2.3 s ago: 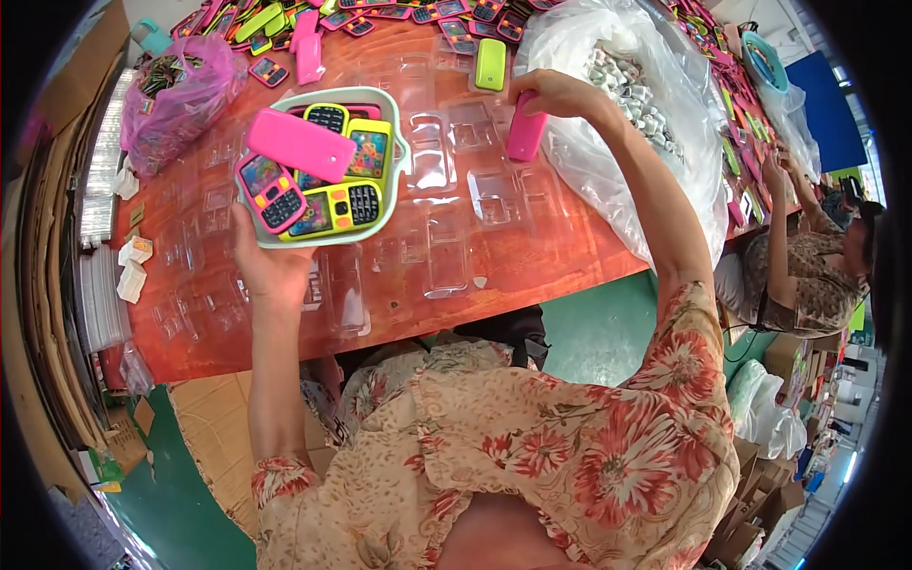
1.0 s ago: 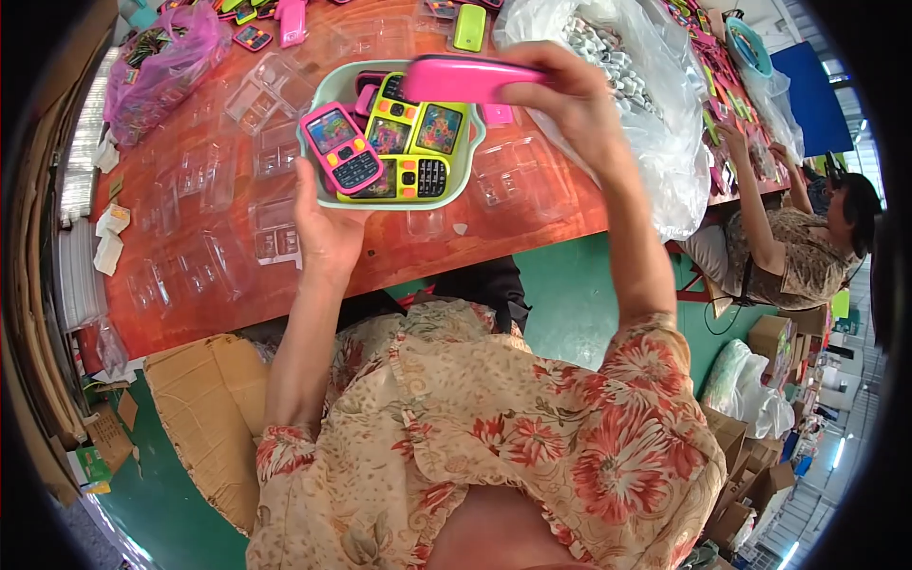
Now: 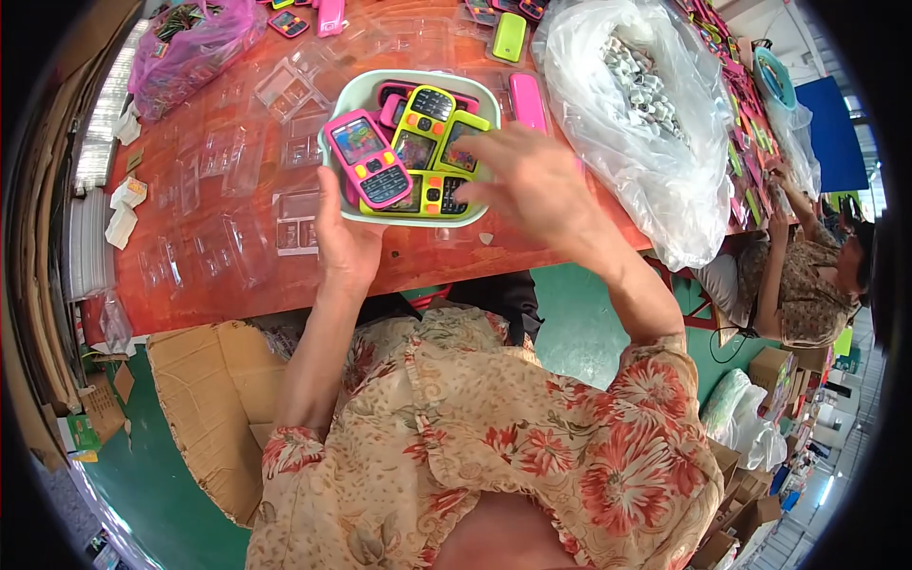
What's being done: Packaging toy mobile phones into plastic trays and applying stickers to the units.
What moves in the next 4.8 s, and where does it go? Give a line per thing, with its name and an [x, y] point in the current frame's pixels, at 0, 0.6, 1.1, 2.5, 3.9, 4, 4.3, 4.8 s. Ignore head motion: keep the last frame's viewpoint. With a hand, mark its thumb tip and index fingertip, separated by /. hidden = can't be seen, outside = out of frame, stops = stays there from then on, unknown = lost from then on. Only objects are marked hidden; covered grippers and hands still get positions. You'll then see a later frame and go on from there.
mint green plastic basket: [410, 148] [384, 128] [370, 135] [350, 126] [356, 114] [364, 112] [394, 116] [298, 145]
lime green toy phone: [420, 194] [459, 122] [425, 125] [466, 201] stops
lime green toy phone: [420, 127] [384, 117] [369, 126] [364, 118] [453, 123] stops
lime green toy phone: [460, 147] [422, 139] [409, 161] hidden [359, 122] [370, 113] [391, 117] [454, 46]
pink toy phone: hidden hidden hidden [340, 99] [353, 92] [366, 95] [412, 109] [309, 127]
pink toy phone: [368, 160] [347, 151] [328, 160] [334, 154] [328, 143] [339, 140] [365, 138] [279, 167]
pink toy phone: hidden hidden hidden [317, 179] [312, 162] [319, 158] [344, 151] [269, 191]
pink toy phone: [430, 97] [399, 76] [390, 82] [353, 78] [361, 72] [361, 66] [338, 78] [307, 96]
left hand: [319, 172]/[357, 149] [295, 156]/[335, 130] [279, 162]/[322, 136] [274, 164]/[303, 137] [276, 144]/[310, 126] [282, 140]/[316, 120] [300, 128]/[340, 108] [214, 181]/[244, 153]
right hand: [474, 184]/[479, 157] [505, 109]/[486, 72] [491, 143]/[449, 103] [407, 132]/[394, 87] [380, 138]/[329, 122] [384, 125]/[336, 111] [388, 125]/[374, 100] [448, 20]/[455, 19]

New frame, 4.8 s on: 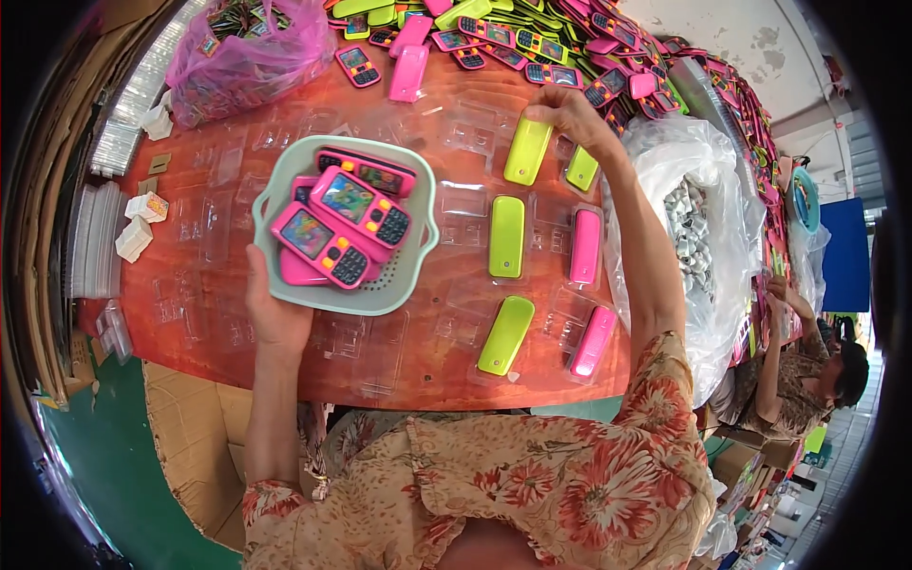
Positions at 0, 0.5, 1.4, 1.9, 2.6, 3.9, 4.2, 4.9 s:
mint green plastic basket: [345, 225] [322, 229] [285, 235] [274, 243] [262, 245] [276, 220] [261, 224] [266, 231]
lime green toy phone: [527, 150] [514, 158] [506, 155] stops
pink toy phone: [408, 73] [408, 73] [438, 56] [430, 124] [440, 107] stops
pink toy phone: [361, 208] [335, 209] [295, 211] [282, 221] [270, 220] [283, 189] [250, 163] [311, 163]
pink toy phone: [349, 231] [325, 232] [286, 234] [276, 245] [263, 245] [256, 214] [253, 218] [255, 227]
pink toy phone: [321, 245] [300, 250] [267, 259] [258, 270] [248, 271] [268, 244] [275, 251] [277, 257]
pink toy phone: [306, 269] [287, 275] [256, 284] [247, 295] [242, 296] [270, 271] [261, 274] [265, 278]
pink toy phone: [304, 195] [280, 202] [242, 213] [230, 225] [221, 227] [236, 212] [225, 232] [228, 240]
pink toy phone: [365, 171] [338, 172] [293, 175] [278, 185] [266, 185] [273, 167] [257, 185] [262, 186]
clear plastic blister tray: hidden hidden [396, 128] [396, 128] [419, 98] stops
right hand: [528, 115]/[533, 113] [508, 129]/[507, 117] [436, 55]/[453, 36] [431, 122]/[439, 85] [457, 93]/[457, 77] [325, 212]/[322, 190] [322, 157]/[282, 127] [341, 171]/[315, 150]

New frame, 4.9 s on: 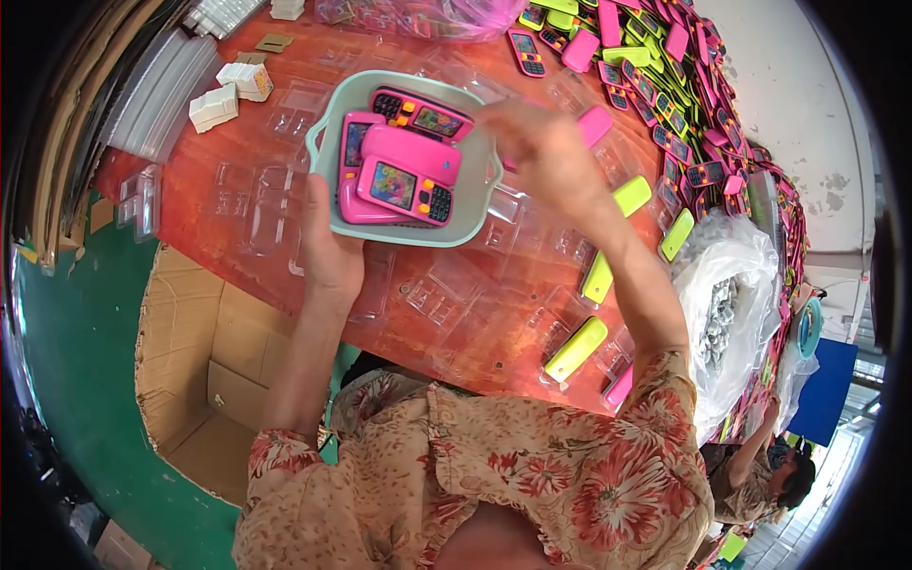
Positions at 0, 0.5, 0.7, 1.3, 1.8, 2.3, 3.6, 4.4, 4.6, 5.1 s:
mint green plastic basket: [405, 160] [412, 145] [369, 156] [443, 193] [317, 176] [363, 215] [299, 186] [338, 155] [353, 156] [260, 165]
pink toy phone: [499, 118] [524, 136] stops
pink toy phone: [412, 151] [494, 134] [570, 205] [517, 256] stops
pink toy phone: [405, 191] [414, 169] [373, 171] [432, 193] [483, 339] [472, 333] stops
pink toy phone: [373, 205] [391, 193] [360, 205] [423, 231] [317, 222] [355, 256] [371, 282] stops
pink toy phone: [355, 148] [370, 133] [327, 149] [401, 181] [277, 179] [317, 214] [261, 200] [399, 103] [415, 88] [427, 166]
pink toy phone: [422, 114] [421, 101] [389, 117] [469, 156] [331, 140] [379, 181] [322, 158] [334, 182] [356, 185] [270, 188]
pink toy phone: hidden [424, 132] [384, 143] [457, 168] [328, 163] [366, 200] [297, 174] [336, 157] [356, 158] [270, 159]
left hand: [309, 177]/[341, 148] [306, 155]/[345, 131] [273, 178]/[307, 149] [348, 198]/[382, 170] [223, 209]/[265, 171] [265, 238]/[300, 200] [214, 231]/[242, 191] [246, 190]/[277, 156] [261, 188]/[288, 156] [185, 222]/[208, 184]
right hand: [504, 141]/[489, 110] [501, 115]/[493, 80] [587, 178]/[582, 157] [453, 235]/[440, 183] [505, 312]/[482, 307] [484, 290]/[474, 278] [429, 192]/[430, 174] [420, 114]/[414, 78] [441, 104]/[430, 76] [443, 167]/[459, 140]

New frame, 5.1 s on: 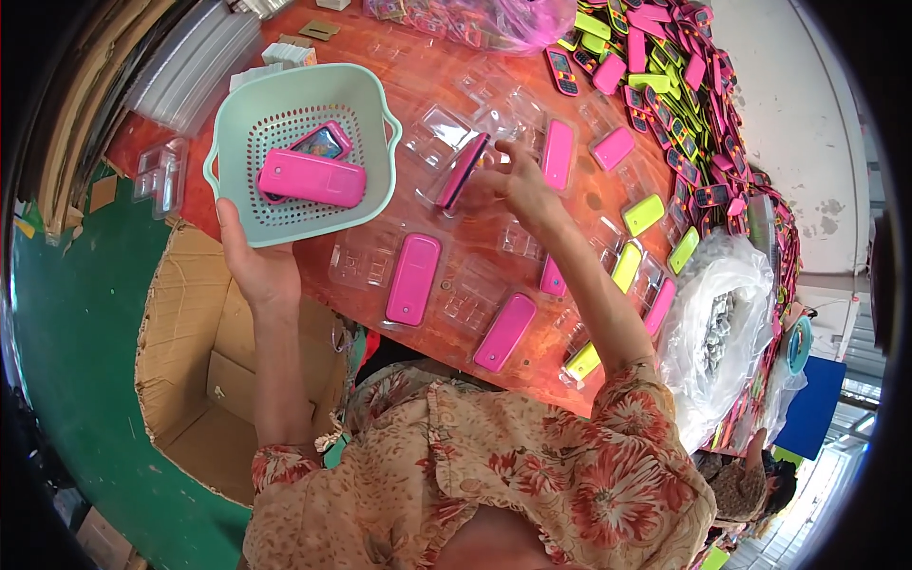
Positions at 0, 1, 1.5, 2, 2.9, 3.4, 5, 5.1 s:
mint green plastic basket: [302, 154] [300, 162] [300, 166] [279, 174] [304, 170] hidden [291, 178] [279, 182]
pink toy phone: [462, 171] [456, 174] [457, 174] [455, 187] [457, 167] [455, 166] [452, 151] [436, 157]
pink toy phone: [311, 178] [309, 187] [308, 191] [291, 199] [313, 196] hidden [302, 205] [290, 208]
pink toy phone: [314, 148] [312, 156] [311, 160] [294, 168] [314, 168] hidden [300, 176] [288, 178]
right hand: [480, 173]/[492, 148] [483, 173]/[461, 157] [482, 167]/[476, 158] [491, 173]/[472, 161] [490, 176]/[473, 152] [478, 146]/[482, 141] [492, 170]/[472, 153] [477, 179]/[457, 159]

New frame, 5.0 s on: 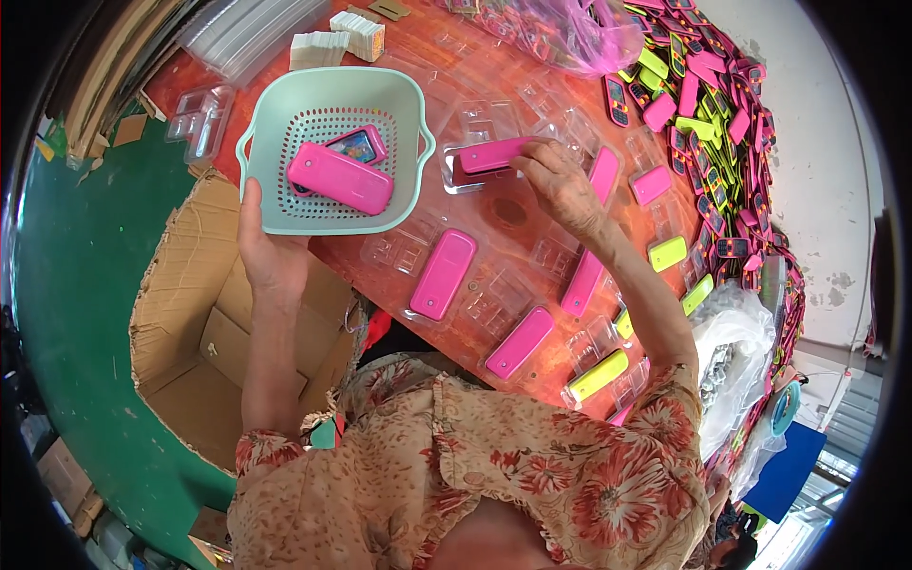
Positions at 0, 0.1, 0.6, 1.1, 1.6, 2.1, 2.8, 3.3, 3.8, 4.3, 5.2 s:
mint green plastic basket: [336, 150] [324, 150] [300, 203] [264, 220] [271, 186] [190, 199] [278, 169] [272, 150] [302, 128] [325, 81] [320, 89]
pink toy phone: [499, 155] [483, 158] [501, 166] [516, 163] stops
pink toy phone: [341, 178] [328, 179] [298, 234] [279, 221] [395, 143] [312, 206] stops
pink toy phone: [348, 150] [335, 149] [308, 206] [264, 225] [272, 185] [198, 196] [244, 170] [416, 107] [412, 115] stops
pink toy phone: [616, 100] [616, 100] [616, 100] [616, 100] [616, 100] [616, 100] [616, 100] [616, 100] [638, 92] [657, 85] [463, 78]
left hand: [248, 185]/[274, 158] [236, 188]/[264, 160] [220, 241]/[243, 209] [194, 264]/[215, 232] [198, 234]/[217, 199] [139, 268]/[156, 232] [194, 217]/[218, 183] [192, 197]/[220, 167] [214, 163]/[241, 134] [231, 104]/[269, 83] [230, 112]/[270, 92]
right hand: [534, 181]/[518, 161] [518, 187]/[502, 164] [500, 175]/[493, 160] [295, 187]/[284, 166] [414, 110]/[411, 96] [322, 195]/[302, 197] [251, 187]/[240, 165] [423, 87]/[437, 71] [581, 86]/[594, 90] [661, 91]/[664, 88] [458, 77]/[450, 58]

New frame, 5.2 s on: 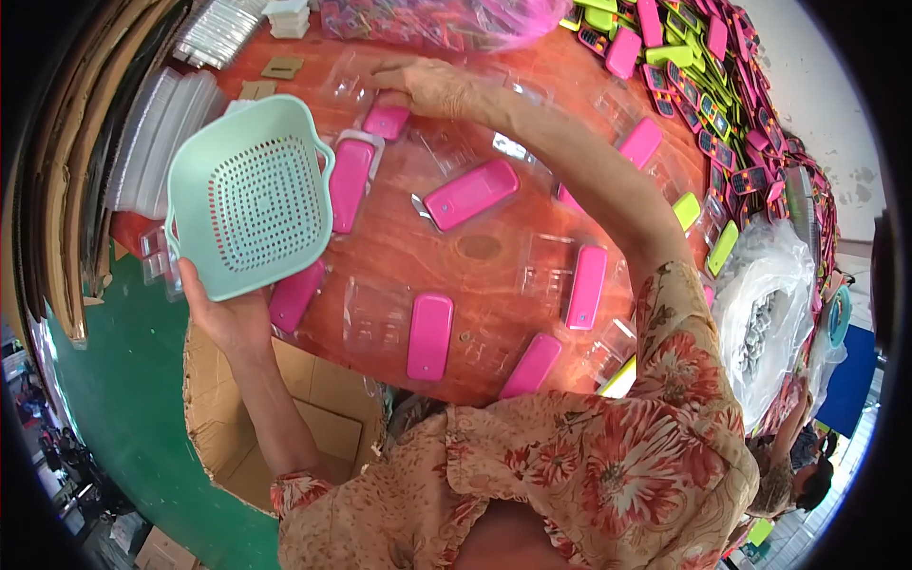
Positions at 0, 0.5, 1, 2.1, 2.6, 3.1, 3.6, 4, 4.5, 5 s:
mint green plastic basket: [249, 197] [255, 207] [275, 192] [275, 203] [277, 203] [279, 195] [293, 197] [305, 199] [413, 211] [786, 310]
pink toy phone: [470, 194] [470, 220] stops
pink toy phone: [388, 114] [403, 100] stops
lime green toy phone: hidden [603, 20] [603, 20] [603, 20] [598, 31] [594, 38] [516, 118] [501, 121] [523, 124] [523, 124]
clear plastic blister tray: [459, 177] [442, 200] [446, 209] stops
left hand: [180, 266]/[208, 221] [187, 276]/[209, 234] [199, 260]/[222, 220] [207, 268]/[227, 228] [205, 269]/[224, 230] [204, 257]/[226, 220] unknown
right hand: [386, 110]/[370, 91] [451, 222]/[421, 209] [553, 148]/[566, 107] [532, 115]/[546, 110] [596, 18]/[601, 7] [586, 31]/[603, 29] [526, 116]/[537, 100] [523, 131]/[534, 118] [538, 322]/[546, 255] [748, 364]/[753, 363]

